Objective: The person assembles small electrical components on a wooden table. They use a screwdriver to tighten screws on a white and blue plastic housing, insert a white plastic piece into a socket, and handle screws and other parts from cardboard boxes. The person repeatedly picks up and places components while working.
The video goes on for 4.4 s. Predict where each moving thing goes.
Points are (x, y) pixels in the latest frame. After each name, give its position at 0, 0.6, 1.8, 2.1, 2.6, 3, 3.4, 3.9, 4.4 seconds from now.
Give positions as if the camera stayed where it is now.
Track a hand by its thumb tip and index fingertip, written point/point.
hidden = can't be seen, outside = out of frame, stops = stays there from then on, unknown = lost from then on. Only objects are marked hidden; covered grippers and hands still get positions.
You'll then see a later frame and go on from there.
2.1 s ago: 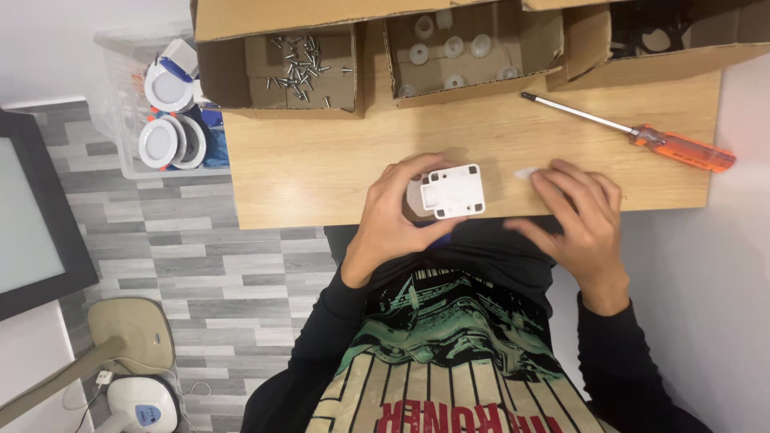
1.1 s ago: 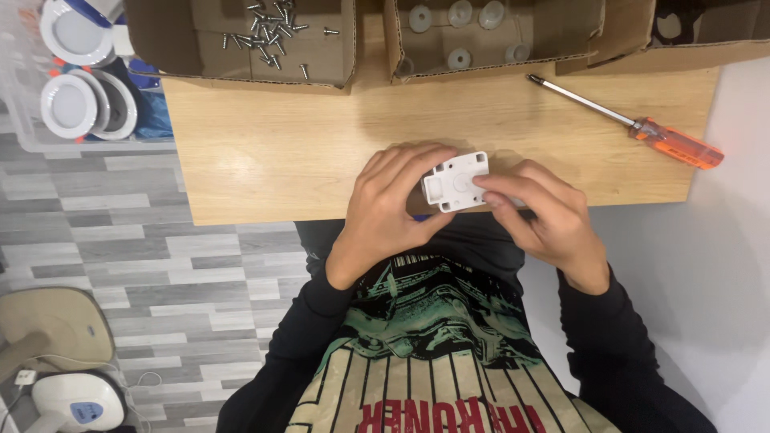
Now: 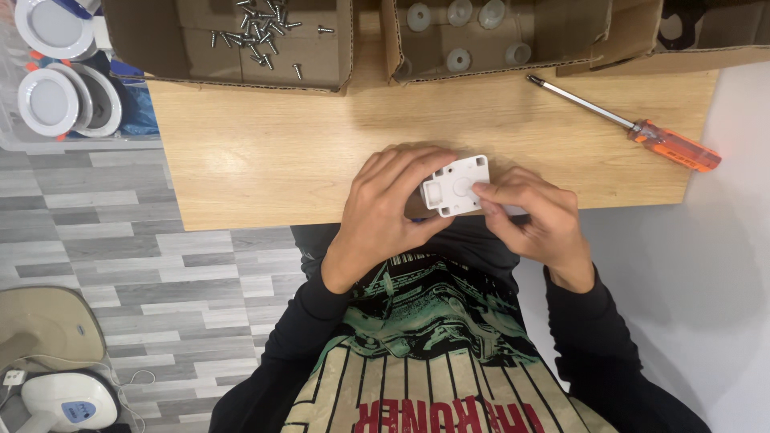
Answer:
white half-round plastic piece: hidden hidden (524, 208) (501, 189) (484, 183) (487, 186) stops
left hand: (460, 205)/(457, 155) (464, 208)/(456, 158) (461, 209)/(458, 159) (459, 210)/(451, 161) stops
right hand: (480, 199)/(473, 190) (477, 202)/(469, 195) (494, 194)/(482, 187) (474, 173)/(460, 164) (453, 169)/(444, 162) (460, 169)/(450, 164) (464, 167)/(453, 163) (465, 169)/(455, 165) (461, 171)/(449, 169)

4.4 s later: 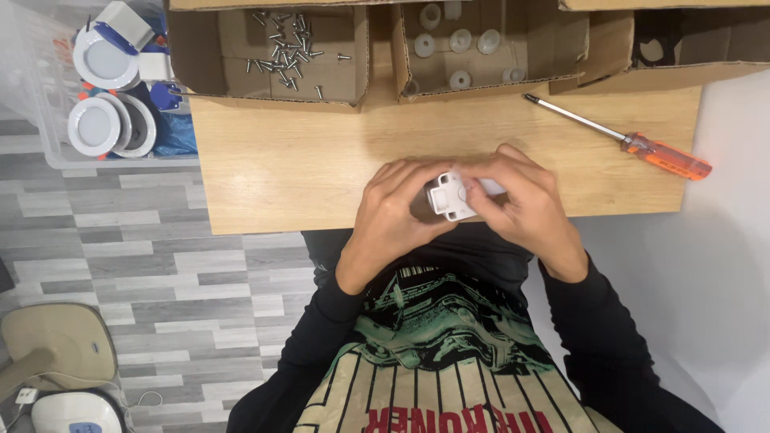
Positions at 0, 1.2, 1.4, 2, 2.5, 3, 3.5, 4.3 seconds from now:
white half-round plastic piece: (490, 186) (492, 186) (492, 185) (488, 189) (535, 199) (526, 194) (512, 193) (481, 207)
left hand: (466, 212)/(452, 168) (465, 213)/(451, 169) (464, 214)/(452, 168) (462, 212)/(452, 167) (473, 219)/(455, 169) (455, 211)/(453, 170) (452, 204)/(454, 165) (457, 218)/(458, 161)
right hand: (463, 175)/(452, 172) (463, 174)/(454, 170) (464, 175)/(454, 171) (460, 178)/(450, 176) (530, 196)/(526, 183) (515, 195)/(524, 178) (500, 198)/(519, 179) (451, 217)/(458, 214)

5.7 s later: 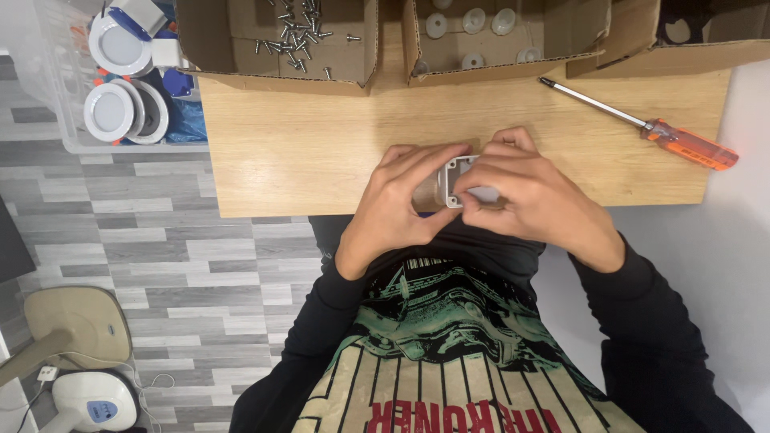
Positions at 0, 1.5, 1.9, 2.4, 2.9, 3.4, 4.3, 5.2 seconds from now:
white half-round plastic piece: (482, 194) (484, 199) (486, 197) (487, 195) (552, 167) (533, 174) (522, 172) (512, 171)
left hand: (465, 203)/(466, 148) (465, 205)/(467, 151) (465, 206)/(468, 151) (464, 207)/(468, 151) (467, 209)/(466, 158) (479, 208)/(461, 165) (488, 215)/(477, 145) (485, 218)/(476, 148)
right hand: (456, 198)/(463, 199) (459, 199)/(468, 210) (457, 199)/(465, 204) (458, 202)/(467, 200) (515, 164)/(519, 156) (503, 163)/(497, 159) (496, 160)/(488, 160) (485, 163)/(479, 166)

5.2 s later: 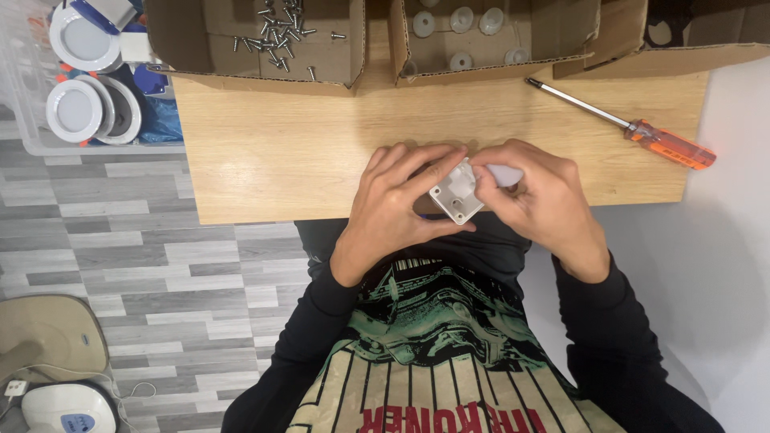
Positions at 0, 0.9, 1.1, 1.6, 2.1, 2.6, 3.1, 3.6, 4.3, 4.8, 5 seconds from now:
white half-round plastic piece: (502, 174) (506, 172) (504, 176) (503, 177) (503, 177) (534, 175) (547, 194) (535, 196) (512, 189) (506, 192) (505, 194)
left hand: (475, 221)/(466, 152) (476, 221)/(467, 151) (475, 220)/(466, 152) (476, 221)/(467, 152) (477, 225)/(467, 150) (476, 224)/(469, 150) (479, 234)/(458, 153) (477, 233)/(473, 155) (489, 238)/(471, 166) stops
right hand: (475, 166)/(469, 170) (479, 159)/(472, 162) (477, 163)/(472, 165) (474, 167)/(469, 168) (477, 167)/(472, 167) (502, 169)/(501, 168) (517, 183)/(513, 181) (504, 187)/(502, 184) (487, 177)/(481, 177) (482, 179)/(477, 179) (482, 181)/(475, 183)

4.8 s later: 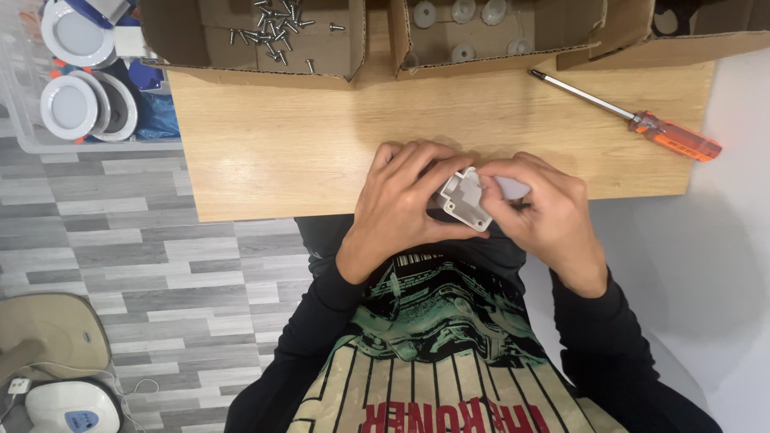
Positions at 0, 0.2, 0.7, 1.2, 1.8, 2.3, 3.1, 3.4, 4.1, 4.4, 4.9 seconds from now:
white plastic socket housing: (467, 200) (466, 200) (465, 201) (466, 200) (466, 201) (471, 203) (462, 208) (442, 208) (460, 197) (475, 187) (546, 137)
white half-round plastic piece: (510, 188) (509, 189) (509, 189) (512, 183) (512, 184) (527, 183) (509, 134) (498, 128) (505, 133) stops
left hand: (490, 233)/(471, 160) (489, 232)/(471, 161) (488, 232)/(471, 162) (488, 233)/(470, 162) (486, 232)/(471, 162) (487, 238)/(471, 166) (478, 243)/(465, 179) (458, 239)/(444, 180) (456, 228)/(484, 178) (465, 215)/(471, 159) (453, 194)/(448, 145)
right hand: (486, 174)/(480, 174) (485, 176)/(478, 178) (485, 177)/(478, 179) (489, 172)/(482, 172) (488, 176)/(481, 176) (499, 176)/(494, 176) (518, 161)/(529, 134) (502, 185)/(506, 166) (454, 225)/(477, 167) (477, 213)/(491, 166) (536, 183)/(553, 138)

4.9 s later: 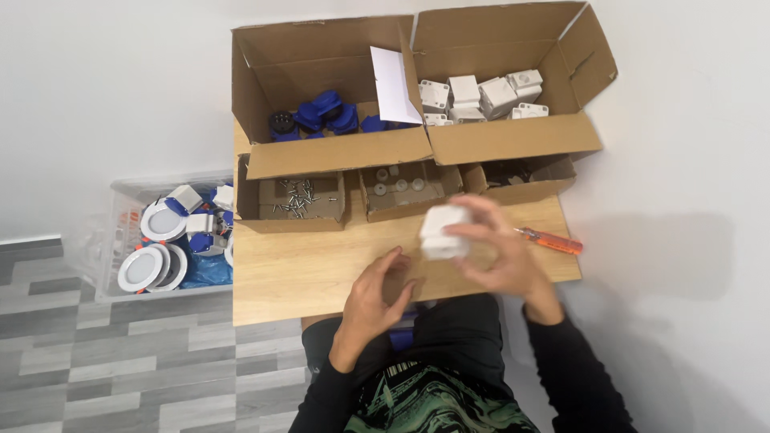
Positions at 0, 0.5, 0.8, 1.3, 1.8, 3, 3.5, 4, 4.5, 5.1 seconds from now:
white plastic socket housing: (445, 232) (536, 68) (510, 91) (510, 91) (510, 91) (510, 91) (510, 91) (510, 91) hidden hidden
white and blue socket: hidden hidden hidden (211, 230) (211, 230) (213, 262) (266, 295) (416, 281) stops
left hand: (413, 282)/(401, 249) (415, 284)/(409, 262) (409, 286)/(403, 266) (264, 291)/(239, 274) (205, 235)/(192, 240) (231, 269)/(199, 248) (288, 315)/(244, 284) (420, 301)/(420, 253) (417, 275)/(417, 260) (413, 274)/(424, 265)
right hand: (451, 260)/(445, 230) (555, 112)/(555, 67) (536, 150)/(539, 118) (480, 240)/(477, 225) (494, 245)/(494, 229) (492, 250)/(495, 233) (445, 291)/(445, 272) (412, 292)/(420, 258) stops

